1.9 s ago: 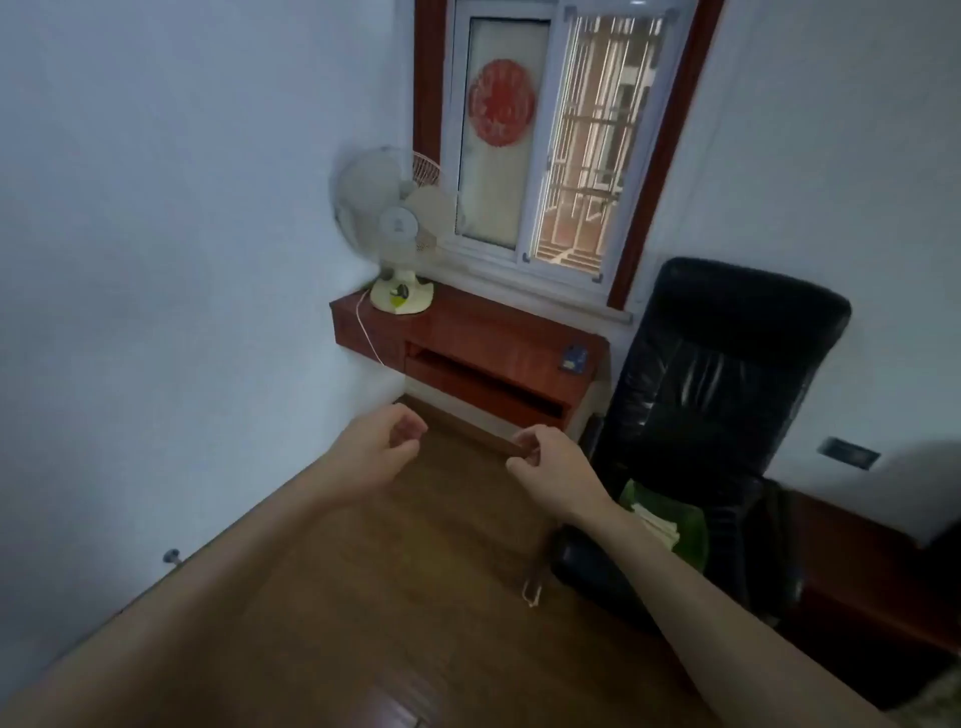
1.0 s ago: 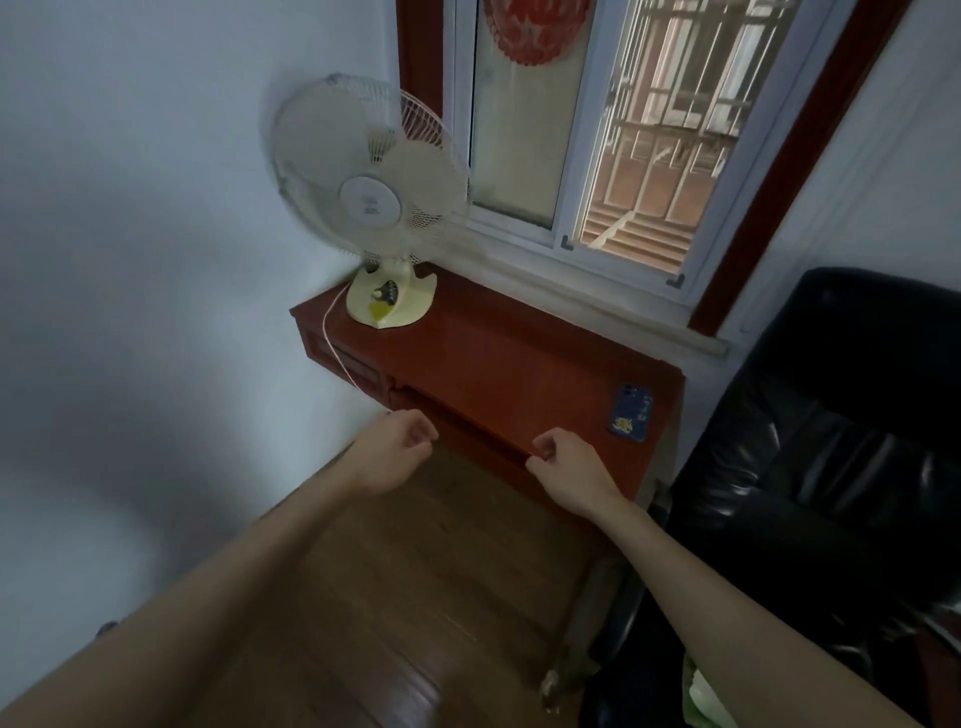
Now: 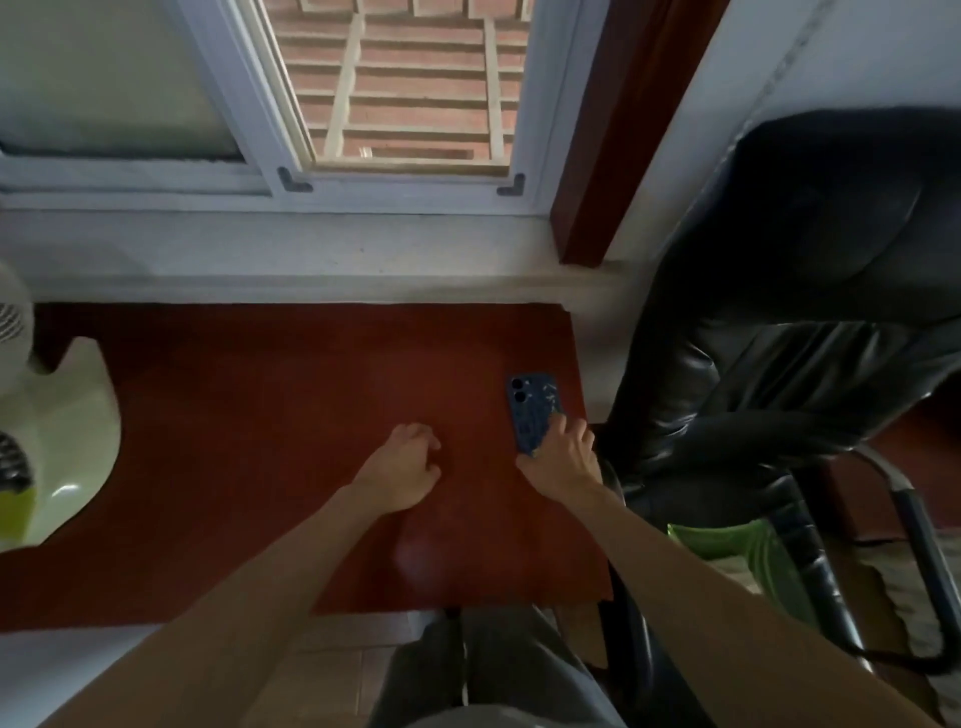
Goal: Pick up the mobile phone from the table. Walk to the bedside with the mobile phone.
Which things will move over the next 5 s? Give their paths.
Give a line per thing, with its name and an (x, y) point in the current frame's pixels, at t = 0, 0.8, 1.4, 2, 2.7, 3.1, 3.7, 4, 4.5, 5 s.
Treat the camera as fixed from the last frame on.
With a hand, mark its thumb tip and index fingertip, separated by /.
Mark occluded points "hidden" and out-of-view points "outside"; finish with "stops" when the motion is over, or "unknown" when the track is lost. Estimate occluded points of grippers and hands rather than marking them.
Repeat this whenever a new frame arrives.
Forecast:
blue mobile phone with gold characters: (535, 413) (543, 407) (544, 413) outside hidden hidden hidden hidden hidden hidden
left hand: (432, 463)/(438, 442) (442, 403)/(442, 396) (475, 378)/(472, 380) (774, 612)/(768, 608) unknown
right hand: (518, 457)/(557, 421) (520, 417)/(556, 384) (521, 376)/(524, 379) outside/(884, 716) unknown

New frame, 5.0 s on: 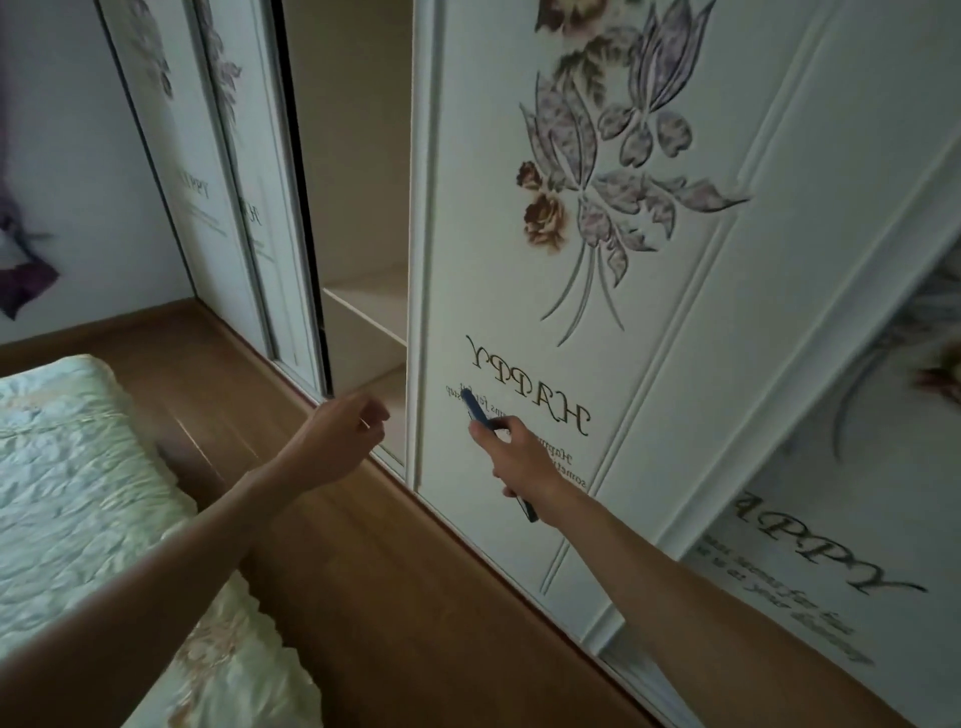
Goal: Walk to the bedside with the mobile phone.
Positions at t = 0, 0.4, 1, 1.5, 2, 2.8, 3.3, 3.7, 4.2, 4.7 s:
blue mobile phone with gold characters: (499, 452) (438, 349) (330, 290) (253, 237) (182, 205) (45, 172) outside outside outside outside
left hand: (378, 424)/(386, 415) (357, 337)/(363, 333) (262, 280)/(264, 279) (189, 232)/(192, 232) (134, 200)/(136, 202) outside outside outside outside outside
right hand: (473, 418)/(481, 427) (417, 322)/(423, 335) (309, 270)/(316, 283) (230, 217)/(241, 232) (161, 187)/(169, 200) (21, 159)/(34, 169) outside outside outside outside

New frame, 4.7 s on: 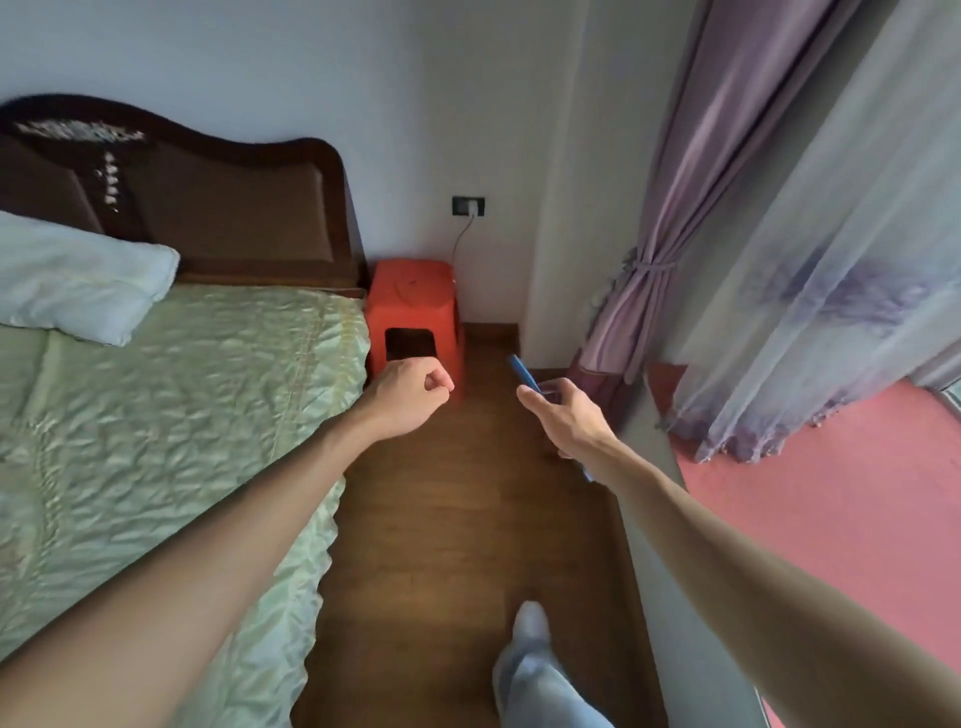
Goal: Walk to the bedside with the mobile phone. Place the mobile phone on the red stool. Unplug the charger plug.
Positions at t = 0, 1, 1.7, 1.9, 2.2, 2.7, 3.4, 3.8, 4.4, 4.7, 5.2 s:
blue mobile phone with gold characters: (550, 413) (446, 215) (419, 234) (419, 252) (421, 277) (425, 286) stops
left hand: (443, 387)/(453, 392) (380, 193)/(385, 198) (376, 214)/(379, 220) (379, 236)/(382, 241) (380, 265)/(382, 268) (382, 268)/(385, 270) (363, 179)/(371, 183) (358, 152)/(362, 155) (319, 96)/(318, 90) (286, 79)/(286, 76) (308, 99)/(310, 95)
right hand: (521, 383)/(533, 388) (422, 194)/(434, 208) (405, 221)/(414, 229) (404, 243)/(418, 246) (408, 271)/(424, 265) (412, 287)/(428, 273) (402, 181)/(411, 181) (402, 148)/(413, 148) (393, 100)/(409, 97) (372, 101)/(391, 97) (391, 123)/(404, 114)

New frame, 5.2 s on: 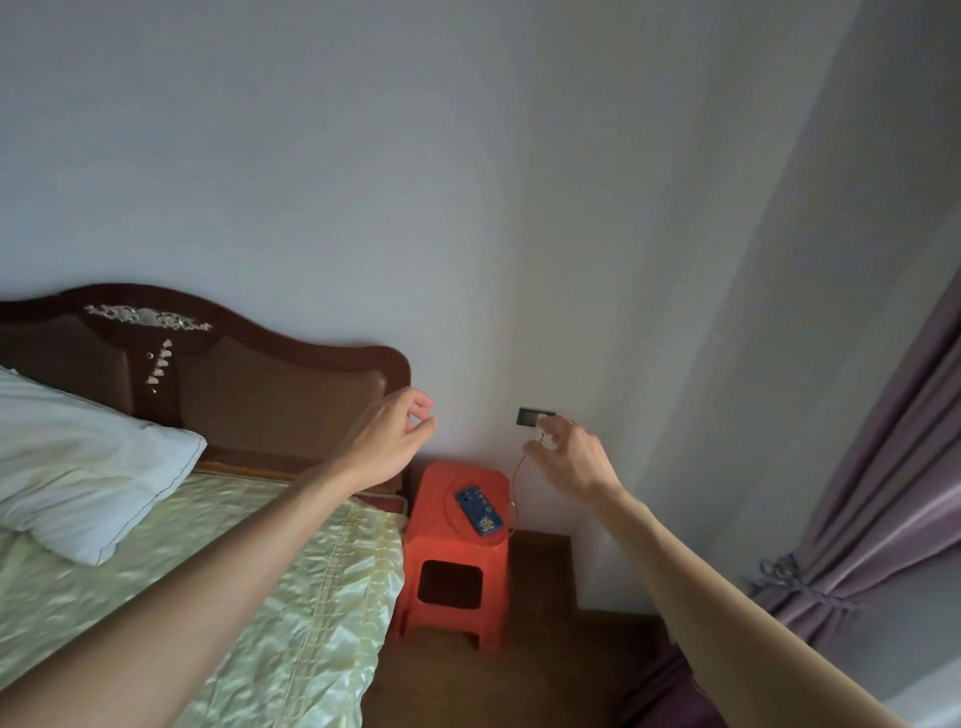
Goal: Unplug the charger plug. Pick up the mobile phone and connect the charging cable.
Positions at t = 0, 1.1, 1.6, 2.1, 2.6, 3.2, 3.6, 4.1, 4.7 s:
blue mobile phone with gold characters: (478, 510) (478, 510) (478, 510) (475, 505) (446, 498) (445, 480) (438, 419) (453, 329) (464, 298)
red charging cable: (515, 510) (515, 510) (515, 510) (515, 510) (515, 510) (506, 522) (491, 447) (486, 334) (483, 308)
left hand: (433, 417)/(432, 403) (435, 432)/(437, 433) (449, 481)/(449, 483) (448, 502)/(446, 506) (452, 467)/(451, 483) (440, 447)/(443, 465) (428, 391)/(437, 404) (440, 301)/(451, 314) (454, 267)/(472, 276)
right hand: (530, 443)/(540, 419) (487, 457)/(491, 456) (463, 504)/(481, 494) (464, 517)/(485, 500) (469, 470)/(469, 483) (493, 486)/(495, 488) (488, 415)/(485, 409) (480, 327)/(476, 341) (485, 298)/(475, 306)

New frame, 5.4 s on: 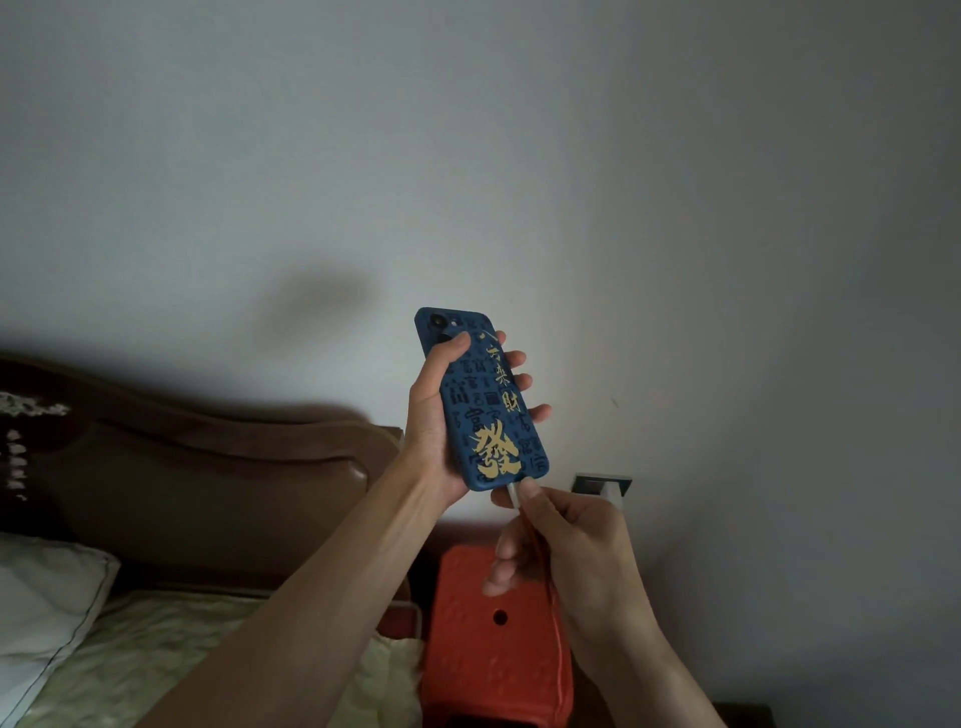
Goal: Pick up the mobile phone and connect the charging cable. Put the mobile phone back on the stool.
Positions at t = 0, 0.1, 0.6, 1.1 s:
blue mobile phone with gold characters: (482, 399) (474, 400) (474, 425) (493, 532)
red charging cable: (551, 600) (544, 603) (494, 603) (521, 636)
left hand: (475, 339)/(516, 339) (469, 341)/(507, 342) (489, 373)/(507, 380) (510, 493)/(509, 507)
right hand: (521, 478)/(490, 508) (513, 476)/(479, 507) (495, 454)/(520, 418) (475, 581)/(500, 541)

